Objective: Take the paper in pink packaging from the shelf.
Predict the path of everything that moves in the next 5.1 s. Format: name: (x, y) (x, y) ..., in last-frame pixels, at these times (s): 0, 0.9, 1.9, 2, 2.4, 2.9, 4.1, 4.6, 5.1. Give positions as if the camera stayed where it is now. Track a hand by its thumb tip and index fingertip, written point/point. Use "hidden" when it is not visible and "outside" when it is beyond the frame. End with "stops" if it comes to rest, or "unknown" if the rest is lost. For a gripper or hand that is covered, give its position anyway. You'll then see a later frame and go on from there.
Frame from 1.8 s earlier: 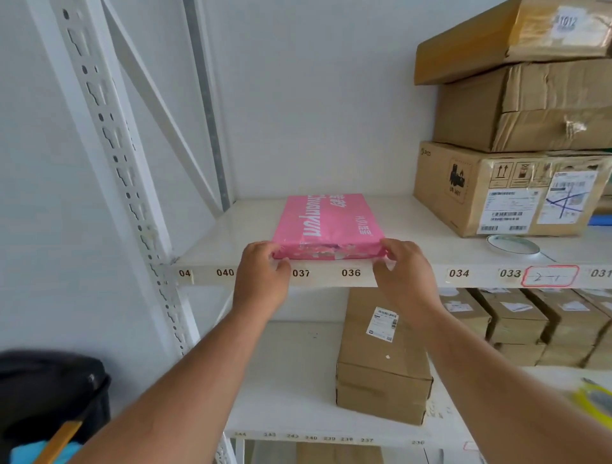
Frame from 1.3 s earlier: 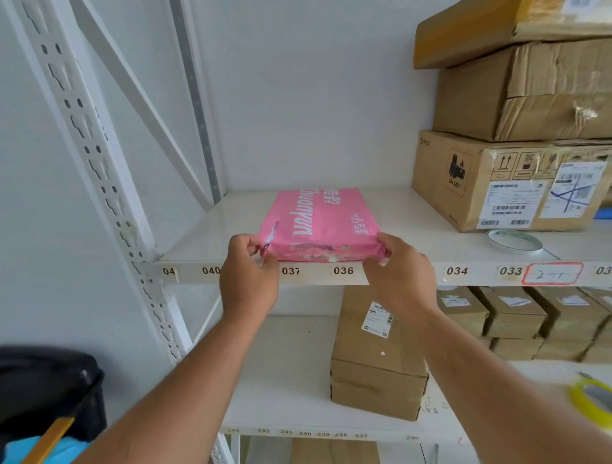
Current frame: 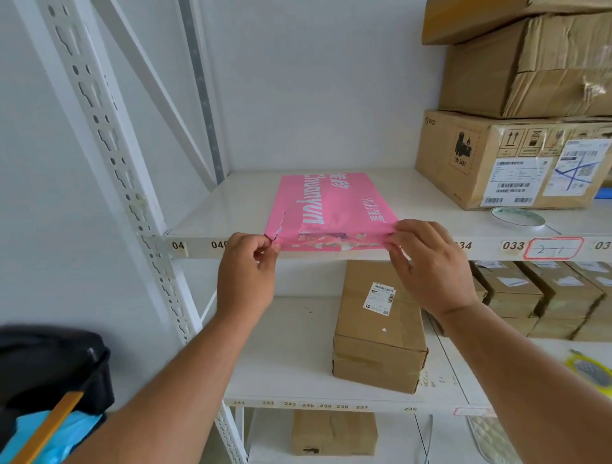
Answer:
pink paper ream package: (330, 211) (328, 214) (328, 213) (329, 212) (330, 212) (330, 212) (331, 211) (333, 210) (334, 196)
left hand: (273, 246)/(272, 249) (268, 254)/(271, 250) (298, 245)/(299, 237) (295, 241)/(296, 235) (320, 237)/(315, 237) (304, 241)/(299, 242) (295, 233)/(273, 221) (272, 240)/(275, 209) (324, 228)/(324, 194)
right hand: (395, 239)/(396, 237) (395, 235)/(403, 242) (392, 234)/(390, 230) (393, 235)/(391, 230) (392, 236)/(391, 232) (391, 234)/(391, 230) (381, 224)/(401, 220) (412, 230)/(404, 208) (398, 227)/(397, 211)

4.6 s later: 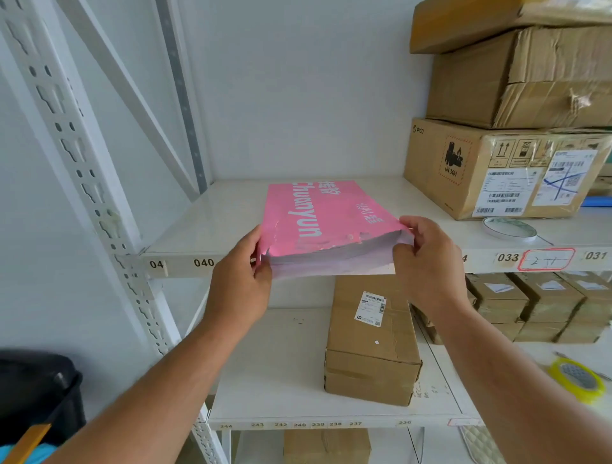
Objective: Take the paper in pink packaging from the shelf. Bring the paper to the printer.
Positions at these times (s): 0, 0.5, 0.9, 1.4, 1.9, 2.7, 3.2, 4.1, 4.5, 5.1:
pink paper ream package: (327, 225) (328, 210) (332, 216) (333, 229) (334, 231) (334, 231) (334, 230) (337, 221) (333, 220) (291, 270)
stack of white paper sheets: hidden hidden hidden hidden (345, 263) (344, 262) (332, 264) (334, 287) (340, 306) (399, 434)
left hand: (261, 257)/(264, 223) (317, 243)/(316, 207) (319, 243)/(319, 233) (327, 265)/(324, 224) (325, 257)/(324, 232) (328, 254)/(326, 226) (327, 253)/(327, 229) (330, 253)/(335, 222) (322, 255)/(330, 226) (263, 366)/(295, 394)
right hand: (409, 245)/(400, 220) (396, 243)/(395, 225) (372, 291)/(363, 281) (360, 300)/(357, 297) (323, 274)/(319, 262) (322, 267)/(323, 254) (332, 270)/(325, 257) (350, 279)/(344, 283) (367, 319)/(354, 309) outside

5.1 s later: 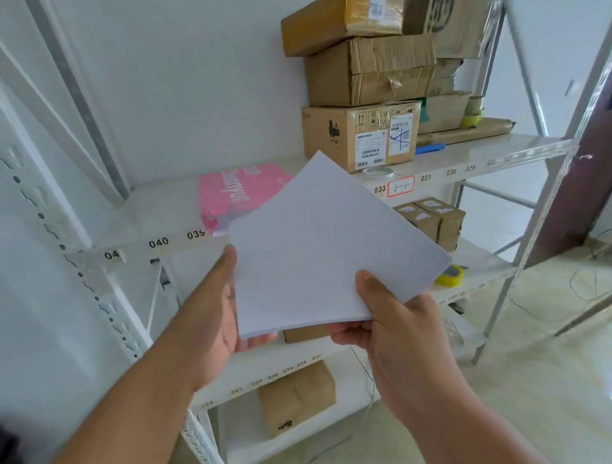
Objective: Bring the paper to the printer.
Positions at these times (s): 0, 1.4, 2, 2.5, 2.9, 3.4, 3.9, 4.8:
stack of white paper sheets: (320, 251) outside outside outside outside outside outside outside
left hand: (241, 250)/(264, 268) outside outside outside outside outside outside outside
right hand: (362, 276)/(345, 281) outside outside outside outside outside outside outside

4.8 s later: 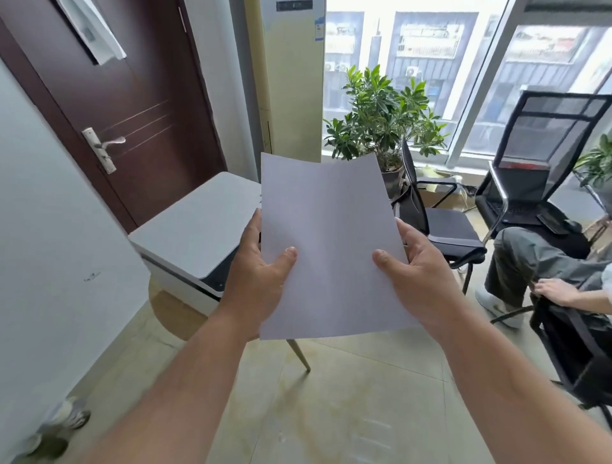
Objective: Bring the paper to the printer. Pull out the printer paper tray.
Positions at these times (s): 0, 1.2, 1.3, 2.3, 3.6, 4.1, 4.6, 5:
stack of white paper sheets: (331, 249) (262, 211) (254, 212) (224, 223) (217, 222) stops
left hand: (291, 244)/(264, 204) (255, 204)/(207, 202) (247, 204)/(201, 201) (210, 218)/(185, 217) (247, 306)/(236, 309) (242, 313)/(234, 322) stops
right hand: (378, 253)/(381, 218) (298, 185)/(286, 166) (291, 185)/(277, 166) (246, 192)/(235, 186) (301, 241)/(300, 233) (295, 250)/(297, 243) stops

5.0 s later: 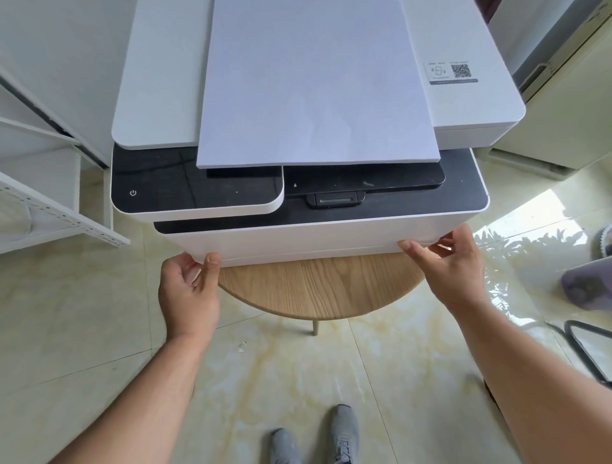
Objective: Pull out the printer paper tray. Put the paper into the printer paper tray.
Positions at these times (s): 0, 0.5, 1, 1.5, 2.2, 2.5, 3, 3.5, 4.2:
stack of white paper sheets: (314, 69) (314, 69) (314, 69) (314, 69) (314, 69) (314, 69) (312, 70) (313, 89) (309, 206)
gray printer paper tray with white front: (309, 255) (319, 268) (326, 281) (329, 316) (333, 342) (340, 360) stops
left hand: (213, 254)/(199, 257) (220, 264)/(209, 269) (223, 301)/(215, 302) (226, 375)/(213, 365) (237, 418)/(209, 403) (183, 388)/(164, 359) (197, 167)/(182, 159) (216, 118)/(213, 115) (195, 245)/(199, 212)
right hand: (401, 241)/(430, 233) (404, 245)/(420, 257) (434, 285)/(433, 279) (447, 357)/(448, 343) (453, 392)/(466, 377) (503, 359)/(516, 335) (443, 148)/(479, 156) (420, 159)/(423, 158) (400, 208)/(395, 222)

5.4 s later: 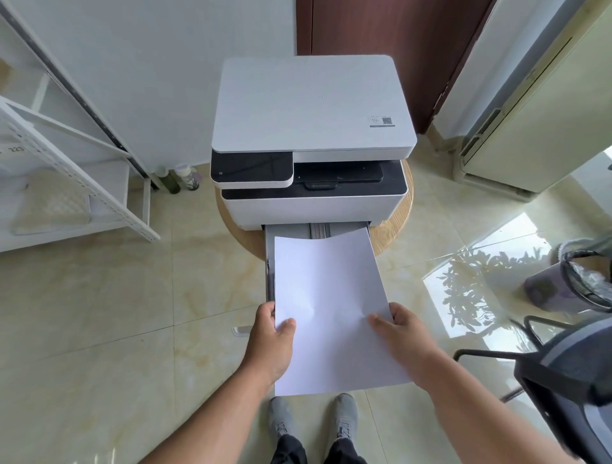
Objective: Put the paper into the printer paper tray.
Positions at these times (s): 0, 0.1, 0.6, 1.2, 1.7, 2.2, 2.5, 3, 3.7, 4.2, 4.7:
stack of white paper sheets: (333, 312) (332, 313) (329, 314) (330, 309) (326, 290) (327, 285) (325, 277) (323, 270) (322, 265) stops
left hand: (290, 320)/(280, 305) (291, 320)/(282, 305) (293, 322)/(282, 310) (294, 358)/(288, 328) (289, 332)/(289, 306) (288, 344)/(286, 319) (289, 334)/(286, 312) (286, 324)/(287, 302) (283, 312)/(282, 307) (293, 322)/(290, 313) (286, 314)/(283, 309)
right hand: (371, 317)/(369, 319) (370, 317)/(368, 319) (364, 317)/(363, 322) (385, 349)/(377, 332) (376, 331)/(371, 313) (384, 333)/(374, 328) (382, 326)/(369, 324) (381, 316)/(371, 309) (375, 310)/(370, 301) (358, 303)/(359, 296) (385, 310)/(381, 302)

